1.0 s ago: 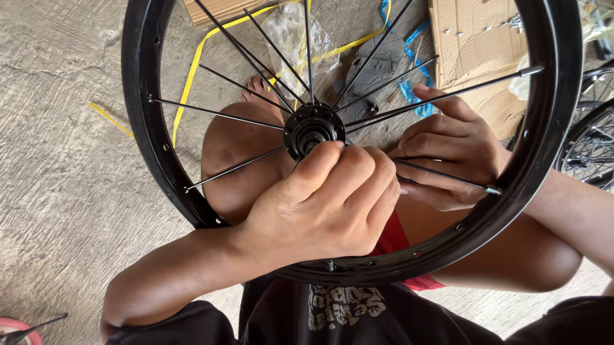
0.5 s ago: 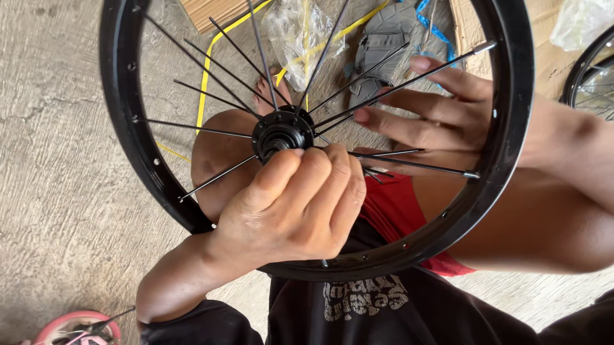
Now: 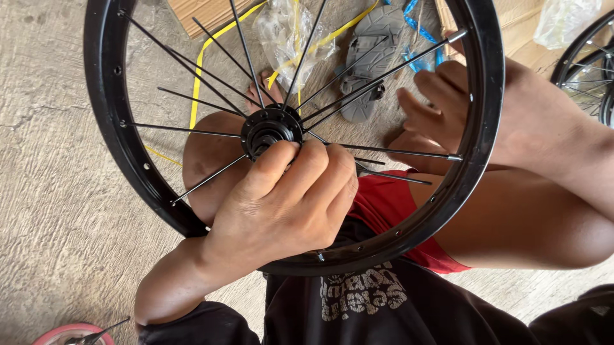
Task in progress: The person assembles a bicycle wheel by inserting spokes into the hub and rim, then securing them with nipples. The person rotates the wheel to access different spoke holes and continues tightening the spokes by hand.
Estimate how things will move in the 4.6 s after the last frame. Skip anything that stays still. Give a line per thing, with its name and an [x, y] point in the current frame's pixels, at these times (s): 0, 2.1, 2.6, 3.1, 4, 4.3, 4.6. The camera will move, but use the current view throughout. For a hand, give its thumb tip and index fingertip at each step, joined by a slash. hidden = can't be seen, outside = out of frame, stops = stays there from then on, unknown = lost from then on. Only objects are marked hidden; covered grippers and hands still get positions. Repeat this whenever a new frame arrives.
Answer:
black spoked bicycle wheel: [272, 132] [203, 165] [201, 168] [234, 138] [286, 116] [285, 115] [290, 111]
left hand: [338, 163]/[321, 165] [372, 245]/[340, 220] [373, 246]/[343, 210] [403, 239]/[367, 200] [416, 221]/[377, 208] [408, 220]/[377, 206] [426, 211]/[401, 189]

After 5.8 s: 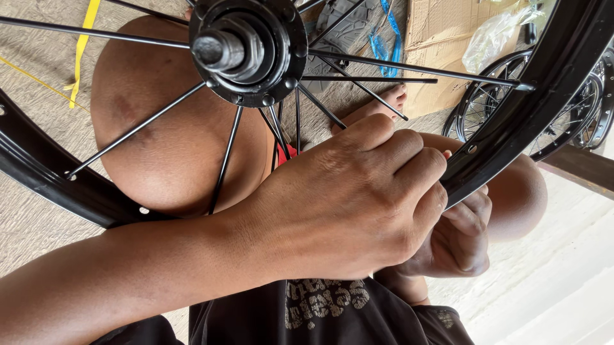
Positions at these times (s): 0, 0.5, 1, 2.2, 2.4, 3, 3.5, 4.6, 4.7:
black spoked bicycle wheel: [249, 50] [242, 52] [238, 51] [232, 53] [233, 52] [240, 52] [240, 54] stops
left hand: [417, 203]/[398, 182] [419, 195]/[406, 191] [414, 196]/[397, 190] [402, 192]/[405, 181] [396, 193]/[401, 182] [407, 186]/[402, 174] [403, 201]/[396, 188] [401, 196]/[402, 177] [395, 194]/[391, 180]
right hand: [404, 184]/[434, 178] [410, 187]/[434, 185] [406, 193]/[427, 192] [409, 202]/[419, 189] [405, 200]/[416, 189] [402, 185]/[417, 183] [412, 192]/[418, 186] [401, 193]/[411, 186] [401, 196]/[411, 186]

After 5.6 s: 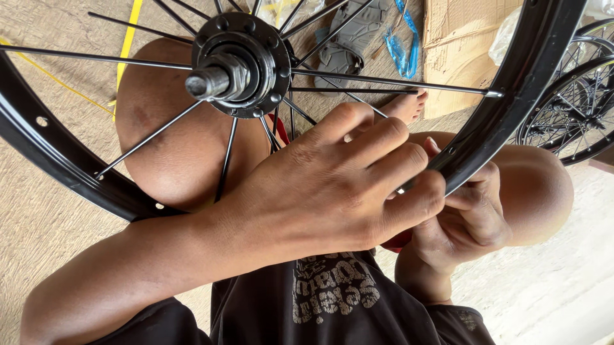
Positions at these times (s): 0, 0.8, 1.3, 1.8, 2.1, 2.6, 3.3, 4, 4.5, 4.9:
black spoked bicycle wheel: [243, 65] [241, 63] [241, 65] [244, 62] [240, 63] [237, 64] [288, 52] [269, 41] outside [359, 133]
left hand: [410, 188]/[417, 170] [387, 180]/[378, 176] [399, 187]/[393, 172] [401, 186]/[395, 162] [398, 188]/[390, 175] [396, 191]/[391, 181] [334, 63]/outside [268, 18]/[226, 17] [379, 11]/outside [333, 162]/[356, 141]
right hand: [410, 196]/[423, 185] [410, 199]/[421, 182] [408, 202]/[420, 185] [399, 203]/[421, 183] [397, 202]/[417, 186] [395, 202]/[416, 185] [384, 179]/[403, 162] [351, 173]/[362, 162] [481, 170]/[479, 145] [512, 85]/[537, 33]

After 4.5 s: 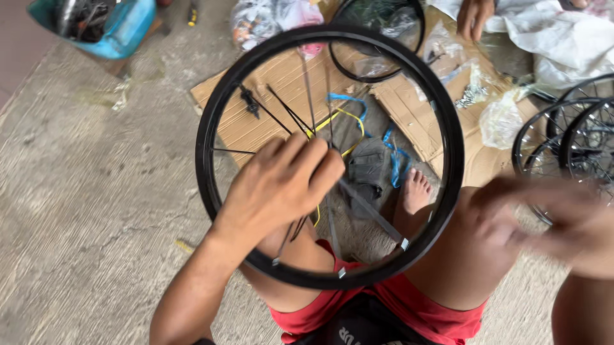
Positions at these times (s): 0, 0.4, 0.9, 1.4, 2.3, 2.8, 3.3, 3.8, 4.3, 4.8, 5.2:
black spoked bicycle wheel: [328, 158] [342, 232] [338, 238] [342, 243] [344, 243] [334, 224] [332, 228] [336, 224] [338, 220] [339, 224] [339, 227]
left hand: [324, 167]/[326, 158] [333, 257]/[339, 237] [342, 289]/[330, 270] [351, 278]/[326, 276] [406, 214]/[386, 193] [422, 192]/[419, 175] [422, 175]/[420, 168] [427, 168]/[418, 159] [428, 165]/[421, 152] [434, 174]/[427, 160] [435, 187]/[429, 179]
right hand: [491, 240]/[474, 219] [440, 171]/[439, 138] [452, 211]/[446, 179] [453, 213]/[445, 187] [445, 199]/[436, 183] [437, 190]/[431, 170] [441, 184]/[433, 163] [448, 174]/[439, 157] [459, 158]/[446, 145] [443, 152]/[448, 141] [454, 166]/[453, 148]

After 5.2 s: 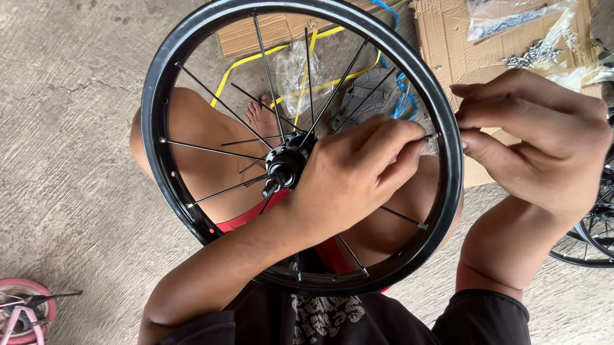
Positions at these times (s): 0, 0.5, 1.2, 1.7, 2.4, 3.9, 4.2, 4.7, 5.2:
black spoked bicycle wheel: [296, 155] [301, 164] [302, 169] [301, 169] [300, 168] [301, 169] [302, 162] [341, 162] [346, 163]
left hand: [418, 149]/[414, 136] [435, 180]/[433, 163] [438, 188]/[438, 162] [434, 187]/[434, 162] [431, 189]/[432, 161] [426, 190]/[428, 159] [450, 185]/[437, 161] [385, 154]/[364, 102] [367, 164]/[377, 131]
right hand: [453, 131]/[463, 109] [487, 185]/[485, 156] [504, 203]/[505, 157] [496, 209]/[496, 163] [477, 205]/[478, 168] [494, 198]/[497, 165] [513, 161]/[500, 132] [496, 45]/[475, 31] [537, 44]/[513, 31]

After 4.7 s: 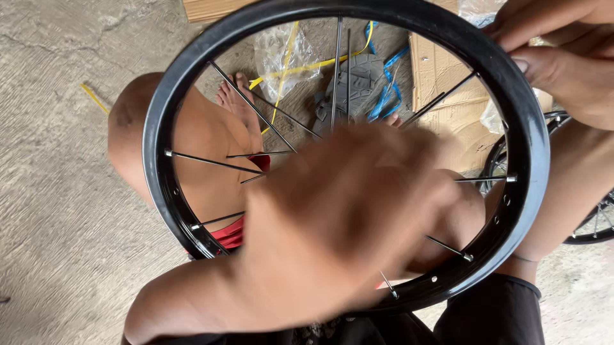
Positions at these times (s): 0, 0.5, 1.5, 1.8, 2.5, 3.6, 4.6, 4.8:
black spoked bicycle wheel: [341, 161] [353, 167] [359, 164] stops
left hand: [444, 189]/[435, 135] [388, 177]/[405, 144] [390, 173]/[396, 158] [397, 171]/[400, 157] [396, 172]/[397, 160] [393, 176]/[396, 154] [396, 174]/[399, 156] [399, 171]/[399, 154]
right hand: [514, 58]/[493, 39] [547, 60]/[524, 42] [550, 66]/[524, 46] [548, 65]/[522, 45] [547, 59]/[519, 41] [542, 57]/[513, 37] [535, 57]/[507, 37] [536, 57]/[506, 39]

